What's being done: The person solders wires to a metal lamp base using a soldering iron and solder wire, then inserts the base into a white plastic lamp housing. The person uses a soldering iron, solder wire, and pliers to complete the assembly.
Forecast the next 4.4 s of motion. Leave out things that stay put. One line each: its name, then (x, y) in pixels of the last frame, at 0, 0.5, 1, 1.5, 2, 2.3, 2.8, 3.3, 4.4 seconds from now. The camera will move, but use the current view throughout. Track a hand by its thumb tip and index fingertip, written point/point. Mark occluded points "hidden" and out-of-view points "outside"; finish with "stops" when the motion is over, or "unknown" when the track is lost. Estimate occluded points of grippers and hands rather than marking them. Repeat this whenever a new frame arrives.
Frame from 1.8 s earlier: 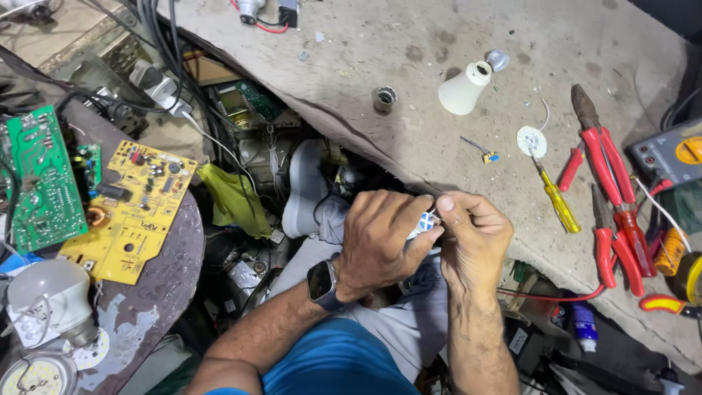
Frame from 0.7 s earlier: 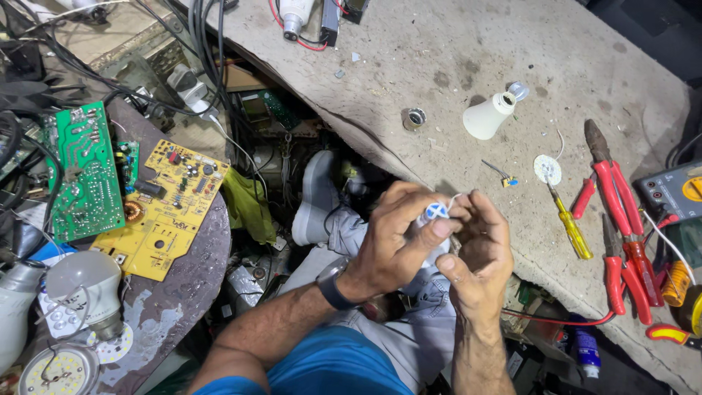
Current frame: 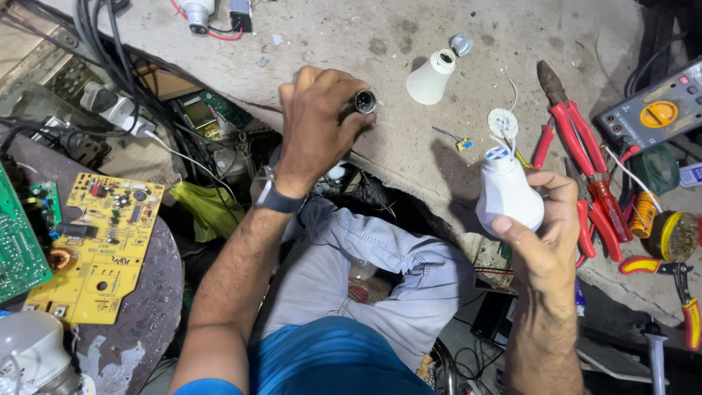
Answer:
white LED bulb: (508, 197) (514, 213) (486, 213) (478, 209) (474, 202) (471, 199) (492, 198) (498, 199) (468, 207)
metal lamp base cap: (363, 102) (430, 148) (423, 150) (420, 148) (416, 146) (417, 145) (436, 143) (444, 138) (445, 135)
left hand: (371, 120)/(364, 90) (432, 165)/(431, 133) (430, 163)/(420, 135) (423, 158)/(414, 133) (418, 154)/(411, 129) (414, 155)/(416, 125) (428, 154)/(439, 119) (424, 150)/(444, 112) (440, 152)/(441, 110)
right hand: (500, 220)/(527, 182) (490, 227)/(542, 194) (460, 228)/(513, 195) (446, 224)/(502, 183) (440, 214)/(500, 170) (429, 214)/(495, 165) (447, 207)/(523, 168) (449, 209)/(534, 175) (417, 221)/(502, 201)

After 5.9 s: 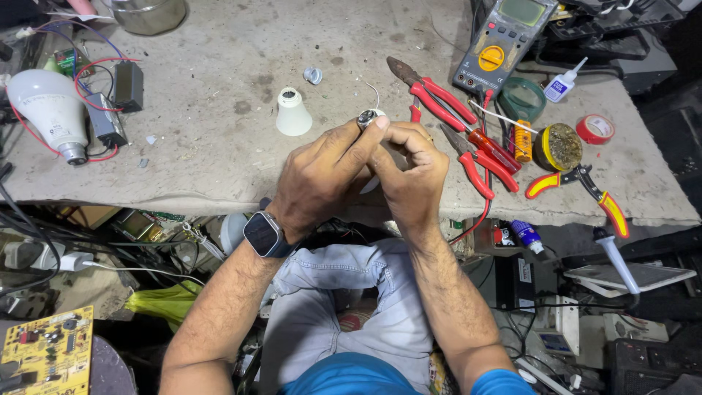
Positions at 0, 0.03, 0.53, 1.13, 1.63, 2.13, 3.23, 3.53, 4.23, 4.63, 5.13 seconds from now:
white LED bulb: (370, 176) (370, 175) (379, 166) (372, 167) (376, 174) (381, 176) (357, 185) (351, 186) (353, 185) (352, 184) (366, 180)
metal lamp base cap: (367, 120) (368, 119) (383, 134) (384, 141) (376, 149) (373, 162) (333, 174) (327, 177) (330, 174) (328, 174) (344, 170)
grey-blue soldering iron: (611, 251) (611, 251) (611, 251) (611, 251) (621, 256) outside (676, 202) (658, 205) (665, 199) (661, 204) (668, 206)
left hand: (369, 163)/(381, 117) (370, 164)/(382, 118) (383, 175)/(400, 140) (378, 178)/(399, 146) (376, 177)/(402, 154) (377, 183)/(398, 166) (353, 191)/(348, 179) (346, 195)/(342, 181) (350, 187)/(346, 179) (343, 193)/(347, 181) (356, 193)/(376, 172)
right hand: (369, 146)/(375, 135) (370, 145)/(375, 135) (389, 159)/(392, 146) (440, 205)/(445, 188) (648, 263)/(628, 247) outside (672, 182)/(671, 191) (651, 188)/(654, 191) (661, 180)/(659, 188) (652, 184)/(653, 189) (663, 185)/(663, 193)

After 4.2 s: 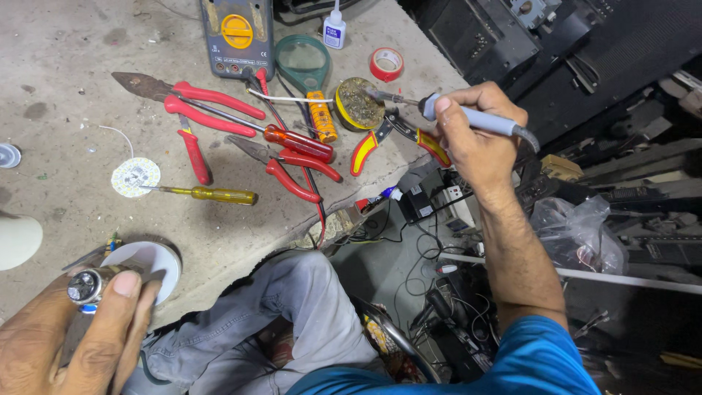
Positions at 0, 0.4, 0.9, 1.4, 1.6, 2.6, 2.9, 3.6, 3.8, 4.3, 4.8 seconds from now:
white LED bulb: (137, 274) (136, 274) (137, 274) (136, 274) (135, 274) (125, 249) hidden hidden hidden hidden hidden
metal lamp base cap: (87, 287) (85, 288) (87, 287) (89, 286) (90, 285) (115, 221) (115, 223) (117, 225) (113, 224) (120, 225) (123, 223)
grey-blue soldering iron: (455, 113) (454, 118) (459, 120) (458, 115) (473, 109) (379, 113) (333, 158) (327, 172) (332, 175) (337, 176) (345, 170)
left hand: (128, 286)/(125, 270) (129, 293)/(127, 274) (140, 291)/(139, 263) (147, 294)/(135, 272) (147, 295)/(135, 271) (139, 274)/(131, 228) (143, 279)/(140, 229) (147, 278)/(139, 230) (146, 278)/(139, 232) (149, 277)/(141, 230) (155, 275)/(144, 227)
right hand: (442, 102)/(445, 107) (438, 107)/(442, 109) (445, 106)/(450, 112) (442, 101)/(446, 108) (458, 92)/(461, 101) (394, 112)/(399, 102) (319, 139)/(331, 134) (318, 163)/(330, 150) (326, 168)/(336, 153) (331, 175)/(338, 153) (343, 171)/(357, 157)

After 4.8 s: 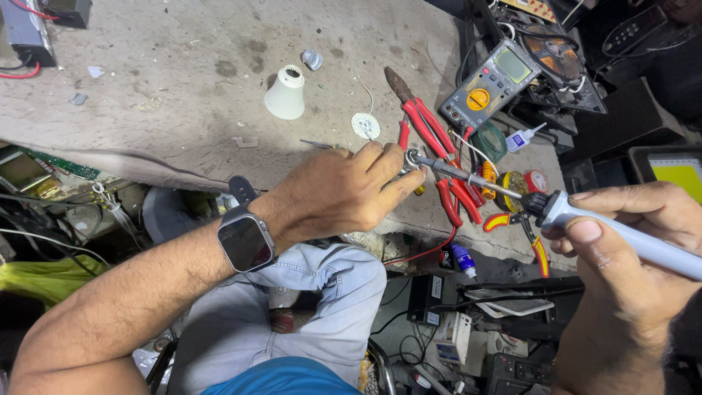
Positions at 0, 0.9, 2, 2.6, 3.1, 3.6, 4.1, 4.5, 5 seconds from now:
metal lamp base cap: (411, 158) (410, 158) (404, 156) (399, 155) (398, 156) (396, 155) (398, 155) (401, 156) (388, 146)
grey-blue soldering iron: (592, 223) (592, 224) (589, 222) (580, 220) (579, 222) (574, 223) (576, 219) (564, 213) (591, 209)
left hand: (389, 196)/(419, 168) (385, 195)/(414, 166) (383, 195)/(404, 171) (379, 194)/(403, 171) (379, 196)/(403, 173) (379, 193)/(402, 170) (380, 193)/(403, 171) (379, 190)/(407, 167) (375, 182)/(406, 159)
right hand: (590, 222)/(596, 222) (591, 225)/(594, 219) (588, 226)/(593, 220) (581, 221)/(586, 215) (582, 222)/(587, 216) (560, 225)/(572, 213) (569, 226)/(573, 214) (569, 220)/(579, 204) (603, 226)/(604, 196)

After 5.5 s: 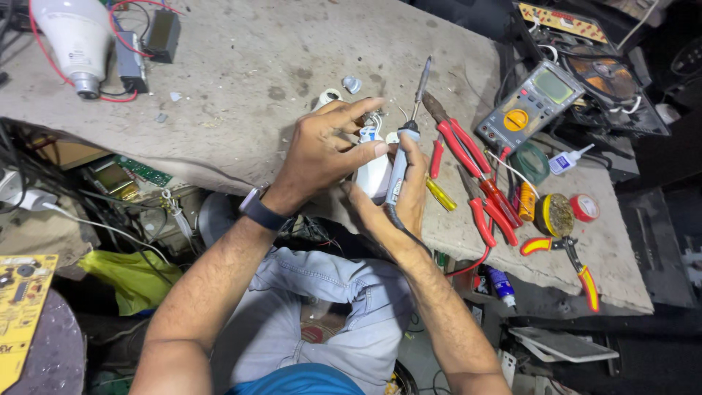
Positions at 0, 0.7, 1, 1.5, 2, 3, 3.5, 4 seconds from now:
white LED bulb: (373, 170) (420, 176) (416, 179) stops
metal lamp base cap: (373, 118) (363, 137) (356, 150) (361, 168) (360, 178) (317, 148) (307, 156) hidden
grey-blue soldering iron: (403, 154) (454, 162) (450, 160) (457, 169) (460, 171) (495, 208) outside outside
left hand: (381, 150)/(378, 100) (361, 158)/(366, 124) (356, 171)/(362, 139) (359, 185)/(365, 158) (361, 199)/(373, 157) (311, 155)/(322, 131) (304, 158)/(316, 145) (292, 177)/(294, 162)
right hand: (350, 187)/(408, 137) (407, 180)/(460, 146) (407, 179)/(460, 145) (423, 179)/(475, 157) (424, 182)/(479, 161) (492, 216)/(524, 206) outside outside

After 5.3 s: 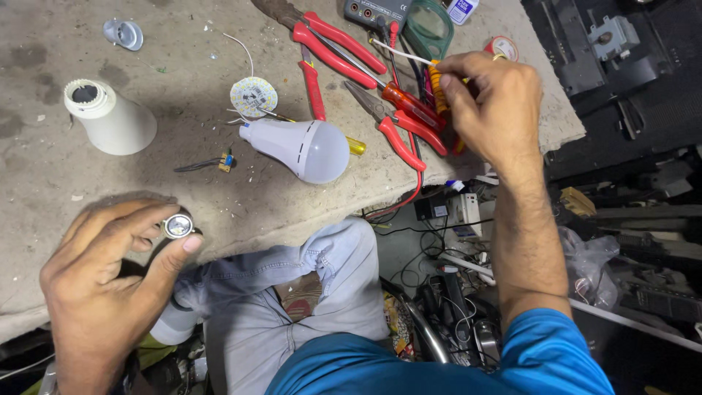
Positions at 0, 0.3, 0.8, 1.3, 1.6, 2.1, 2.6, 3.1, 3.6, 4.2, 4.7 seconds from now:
metal lamp base cap: (178, 226) (181, 224) (177, 205) (168, 212) (168, 217) (168, 220) (160, 222) (163, 228) (165, 228) (156, 231) (154, 229)
small red-handled blade: (313, 89) (313, 89) (306, 82) (372, 54) (290, 235) (236, 246) (240, 243) (236, 247) (224, 243) (220, 244) (216, 244)
left hand: (195, 237)/(167, 209) (196, 235)/(169, 207) (193, 218)/(164, 191) (198, 225)/(155, 202) (194, 228)/(149, 210) (187, 231)/(154, 215) (189, 238)/(143, 217) (185, 238)/(150, 217) (186, 237)/(151, 219) (180, 238)/(141, 227) (175, 235)/(136, 226)
right hand: (445, 80)/(442, 71) (408, 110)/(417, 89) (312, 95)/(344, 83) (390, 65)/(393, 37) (319, 220)/(306, 203) (266, 236)/(253, 213) (265, 233)/(252, 212) (265, 233)/(252, 220) (261, 232)/(240, 227) (261, 240)/(236, 232) (261, 241)/(228, 231)

